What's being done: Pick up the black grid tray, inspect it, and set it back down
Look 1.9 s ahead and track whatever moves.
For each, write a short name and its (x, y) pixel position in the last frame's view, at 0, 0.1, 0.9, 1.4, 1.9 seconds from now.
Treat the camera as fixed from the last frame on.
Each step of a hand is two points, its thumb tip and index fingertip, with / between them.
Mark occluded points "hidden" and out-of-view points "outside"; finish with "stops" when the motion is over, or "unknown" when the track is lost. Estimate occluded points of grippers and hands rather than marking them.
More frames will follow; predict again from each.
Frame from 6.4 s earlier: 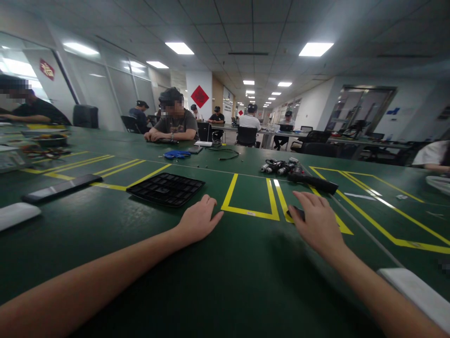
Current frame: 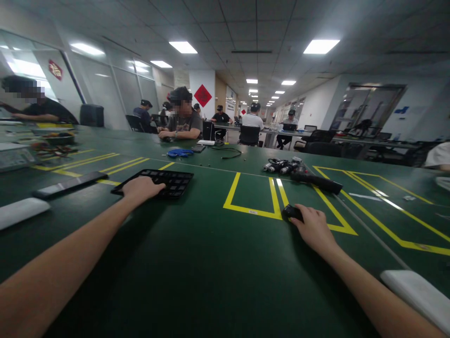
right hand: (293, 216)/(296, 206) (293, 216)/(297, 206) (236, 275)/(229, 247) (291, 217)/(293, 207) (292, 218)/(293, 209)

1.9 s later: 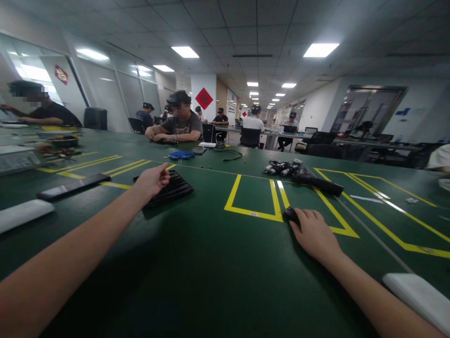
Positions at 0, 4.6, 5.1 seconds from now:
black grid tray: (165, 188) (266, 242) (256, 223)
left hand: (171, 166)/(167, 172) (243, 235)/(238, 222) (231, 218)/(225, 210)

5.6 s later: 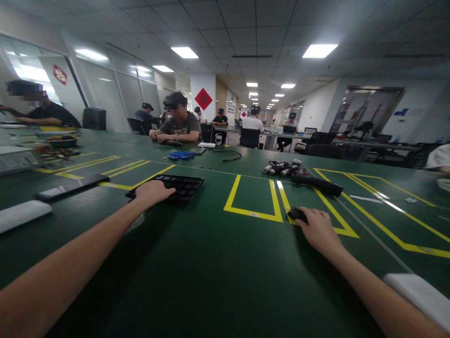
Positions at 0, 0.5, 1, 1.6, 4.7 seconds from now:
black grid tray: (205, 202) (172, 188) (172, 188) (173, 190) (269, 249)
right hand: (299, 218)/(299, 208) (250, 249)/(249, 228) (270, 227)/(269, 211) (294, 218)/(296, 210) unknown

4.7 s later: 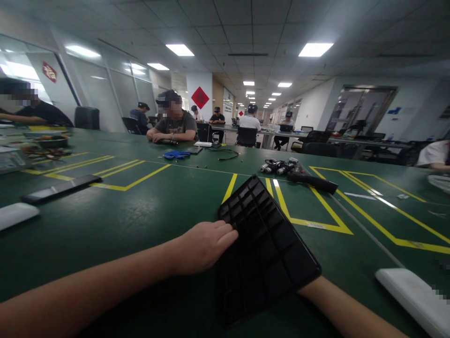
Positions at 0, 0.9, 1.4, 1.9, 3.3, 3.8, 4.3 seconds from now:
black grid tray: (262, 249) (262, 249) (257, 245) (165, 185) stops
left hand: (226, 244)/(235, 244) (230, 221)/(226, 223) (229, 240)/(229, 224) (171, 186)/(157, 190) (220, 219)/(211, 222) (189, 178)/(188, 187) (169, 189)/(153, 191)

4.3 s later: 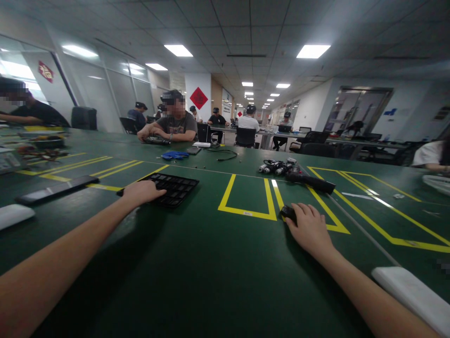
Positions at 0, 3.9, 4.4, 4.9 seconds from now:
black grid tray: (162, 189) (258, 241) (257, 242) (212, 218)
left hand: (167, 190)/(152, 192) (231, 231)/(233, 231) (238, 242)/(235, 228) unknown

